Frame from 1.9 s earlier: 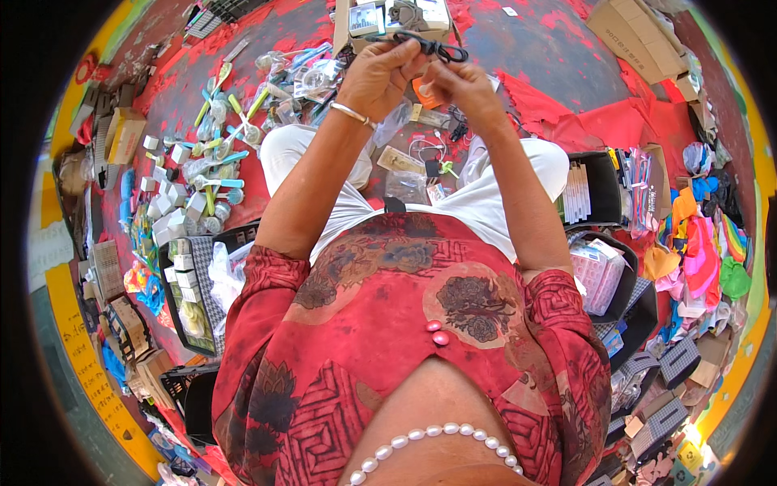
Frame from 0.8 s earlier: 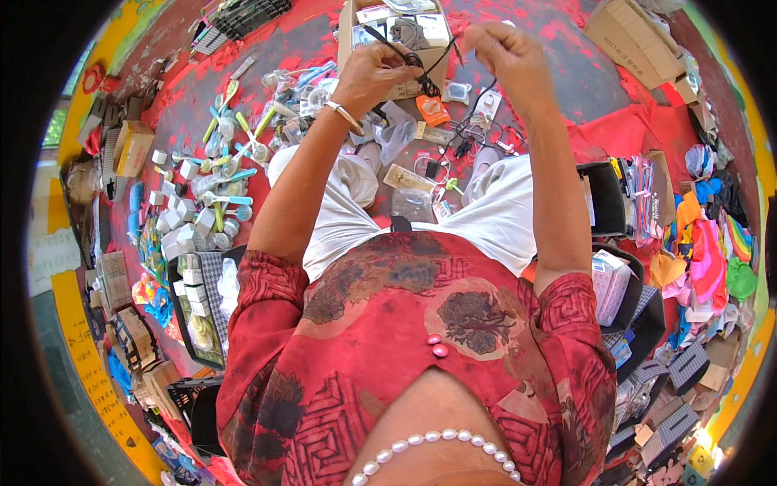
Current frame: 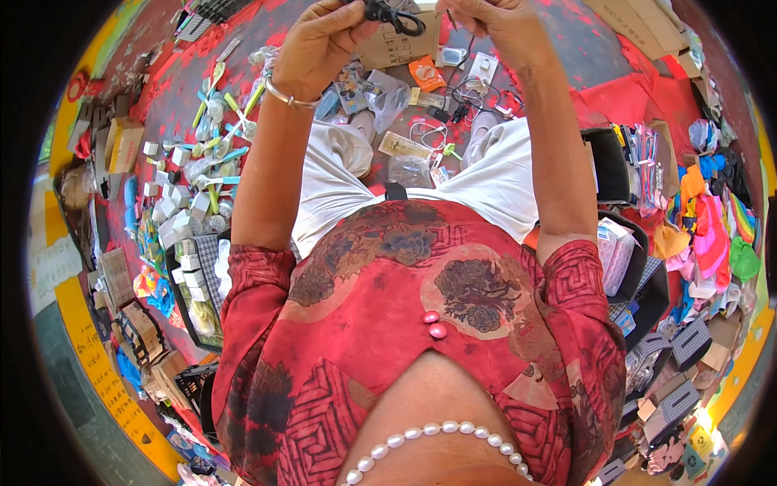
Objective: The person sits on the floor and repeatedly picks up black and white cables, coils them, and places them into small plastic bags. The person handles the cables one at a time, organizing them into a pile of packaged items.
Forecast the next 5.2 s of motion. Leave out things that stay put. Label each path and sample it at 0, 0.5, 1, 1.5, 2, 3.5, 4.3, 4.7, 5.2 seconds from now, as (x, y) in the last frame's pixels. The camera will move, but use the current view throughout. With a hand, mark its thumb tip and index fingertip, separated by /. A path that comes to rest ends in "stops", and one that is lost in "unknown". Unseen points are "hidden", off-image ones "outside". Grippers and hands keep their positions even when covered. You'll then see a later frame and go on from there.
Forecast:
black power adapter with cord: (396, 18) (395, 5) outside outside (465, 58) (438, 23) outside (442, 60) (448, 70)
left hand: (365, 10)/(377, 3) (400, 9)/(399, 6) outside outside (445, 19)/(452, 16) (417, 2)/(412, 5) outside (420, 29)/(434, 27) outside
right hand: (448, 1)/(440, 12) (415, 26)/(419, 38) (414, 51)/(414, 72) outside/(471, 3) (480, 6)/(475, 24) (419, 60)/(425, 75) (429, 44)/(429, 58) (474, 11)/(462, 15) (451, 33)/(420, 39)

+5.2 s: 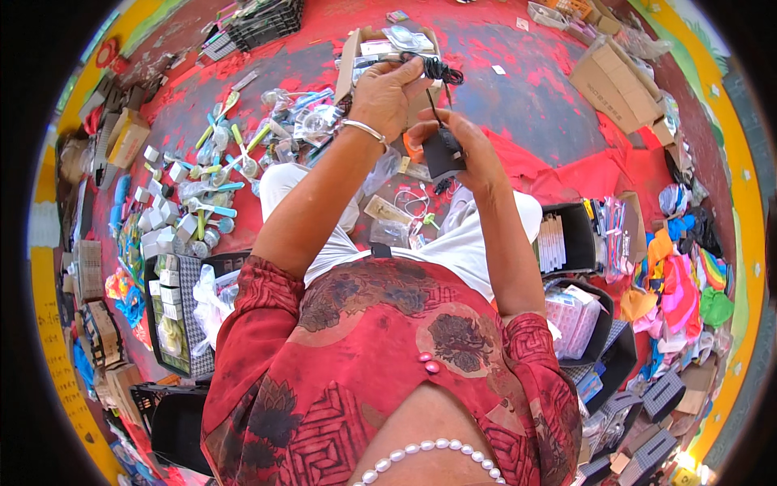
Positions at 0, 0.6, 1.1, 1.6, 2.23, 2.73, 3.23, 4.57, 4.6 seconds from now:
black power adapter with cord: (442, 146) (454, 140) (443, 130) (453, 118) (467, 126) (457, 144) (452, 135) (405, 117) (406, 119)
translucent plastic bag: (384, 168) (384, 168) (384, 168) (384, 168) (384, 168) (375, 167) (392, 140) (416, 135) (416, 136)
left hand: (416, 59)/(416, 60) (408, 108)/(398, 107) (409, 105)/(418, 109) (439, 102)/(446, 104) (375, 113)/(378, 117) (367, 177)/(353, 182) (389, 125)/(390, 131) (407, 73)/(408, 69) (402, 73)/(405, 70)
right hand: (450, 115)/(423, 116) (484, 105)/(436, 120) (470, 119)/(442, 127) (439, 124)/(449, 101) (464, 103)/(473, 108) (453, 114)/(456, 127) (455, 101)/(451, 112) (398, 121)/(394, 121) (399, 124)/(395, 124)

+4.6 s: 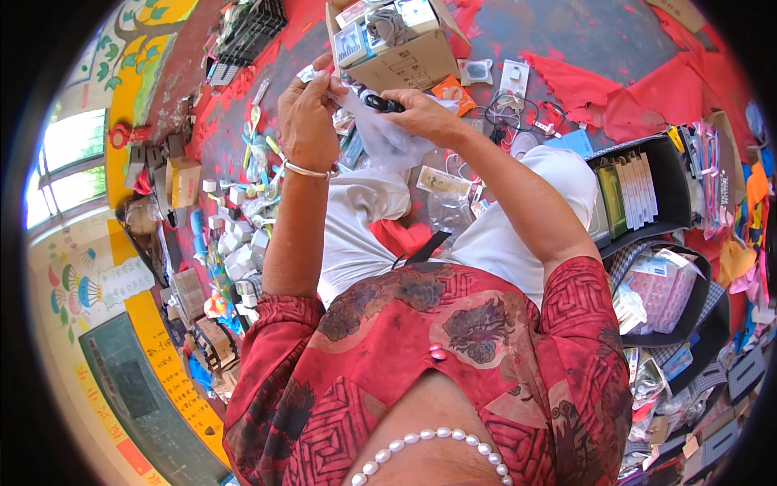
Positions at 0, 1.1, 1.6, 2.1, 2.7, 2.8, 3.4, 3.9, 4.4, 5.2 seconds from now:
black power adapter with cord: (384, 103) (425, 95) (419, 99) (412, 99) (394, 134) (396, 133) (403, 129) (411, 119) (419, 146) (413, 151)
translucent plastic bag: (388, 134) (387, 110) (392, 118) (391, 135) (396, 132) (407, 133) (385, 128) (395, 125) (409, 146) (408, 143)
left hand: (323, 71)/(333, 58) (329, 81)/(343, 71) (368, 90)/(376, 72) (358, 91)/(359, 70) (360, 111)/(361, 83) (361, 114)/(363, 85) (345, 128)/(354, 127) (358, 123)/(363, 123) (379, 145)/(383, 148) (363, 147)/(366, 148)
right hand: (374, 116)/(374, 114) (415, 109)/(417, 103) (423, 113)/(424, 102) (412, 123)/(412, 113) (409, 125)/(413, 116) (416, 110)/(430, 85) (399, 103)/(406, 109) (418, 108)/(421, 112) (432, 141)/(437, 137) (490, 148)/(489, 145)

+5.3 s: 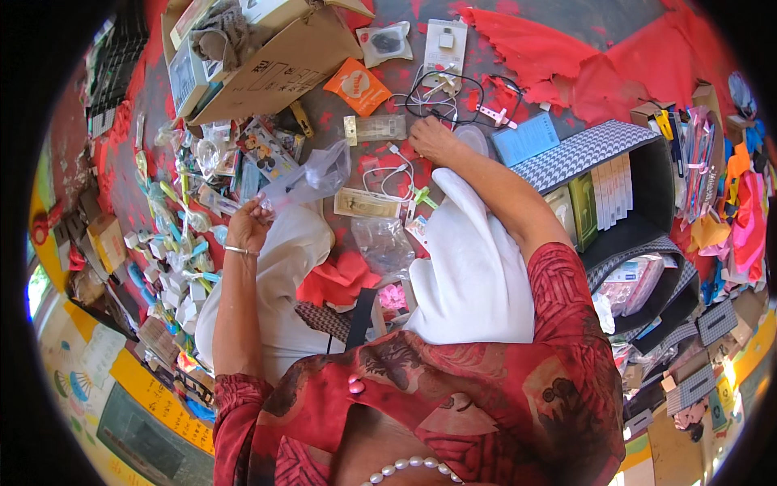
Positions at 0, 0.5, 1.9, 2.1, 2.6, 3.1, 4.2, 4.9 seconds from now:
translucent plastic bag: (310, 177) (309, 177) (307, 174) (307, 176) (308, 172) (309, 173) hidden (277, 219)
small bundled black cable: (433, 118) (427, 87) hidden hidden hidden hidden hidden hidden
long black USB cable: (447, 95) (447, 95) (445, 96) (447, 94) (388, 99) (558, 44) (138, 200) (356, 39)
left hand: (258, 197)/(263, 197) (270, 210)/(275, 198) (256, 203)/(252, 195) (266, 210)/(259, 202) (277, 214)/(257, 202) (285, 217)/(260, 199) (158, 220)/(189, 191) (127, 167)/(141, 153)
right hand: (420, 146)/(419, 141) (432, 103)/(422, 88) (485, 98)/(488, 100) (457, 118)/(461, 116) (402, 120)/(401, 117) (562, 48)/(550, 54) (201, 227)/(230, 224) outside

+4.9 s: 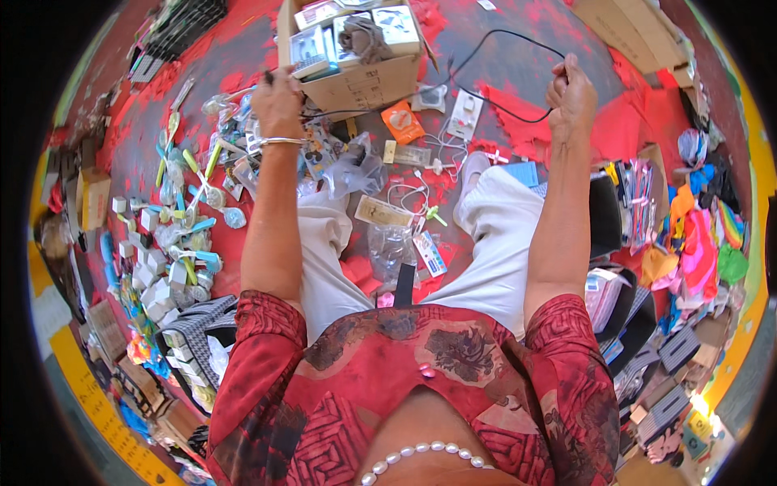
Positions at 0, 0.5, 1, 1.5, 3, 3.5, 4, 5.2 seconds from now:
long black USB cable: (492, 75) (417, 123) (390, 86) (424, 75) (390, 117) (349, 98) (376, 112) (337, 76)
left hand: (284, 65)/(296, 66) (354, 67)/(371, 75) (328, 75)/(334, 70) (378, 95)/(383, 112) (375, 148)/(416, 116) (344, 77)/(362, 59) (379, 111)/(394, 98) (298, 75)/(328, 70)
right hand: (564, 62)/(550, 67) (454, 80)/(451, 70) (421, 79)/(422, 91) (444, 61)/(443, 73) (418, 91)/(415, 96) (390, 127)/(384, 127) (406, 117)/(405, 121) (417, 93)/(417, 96)

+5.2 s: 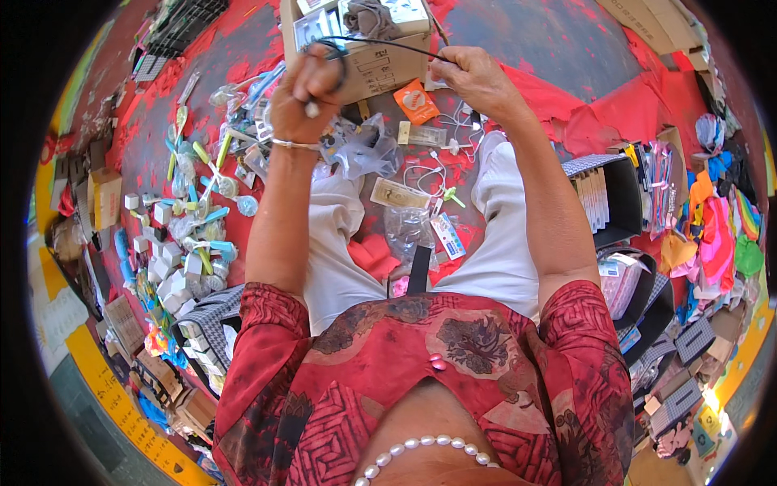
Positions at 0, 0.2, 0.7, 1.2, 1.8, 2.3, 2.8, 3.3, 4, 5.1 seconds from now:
long black USB cable: (342, 55) (312, 79) (401, 97) (401, 96) (398, 92) (407, 89) (402, 93) (422, 86) (400, 91) (413, 113)
left hand: (301, 56)/(331, 49) (308, 52)/(325, 34) (399, 101)/(417, 114) (397, 95)/(415, 112) (394, 90)/(407, 108) (406, 85)/(412, 85) (397, 94)/(423, 98) (424, 114)/(426, 117) (427, 122)/(416, 137) (410, 108)/(429, 111)
right hand: (428, 69)/(429, 72) (406, 115)/(401, 110) (424, 77)/(424, 80) (425, 77)/(417, 71) (414, 104)/(410, 99) (419, 82)/(426, 83) (417, 79)/(419, 81) (399, 94)/(419, 90) (387, 82)/(404, 90) (400, 76)/(420, 88)

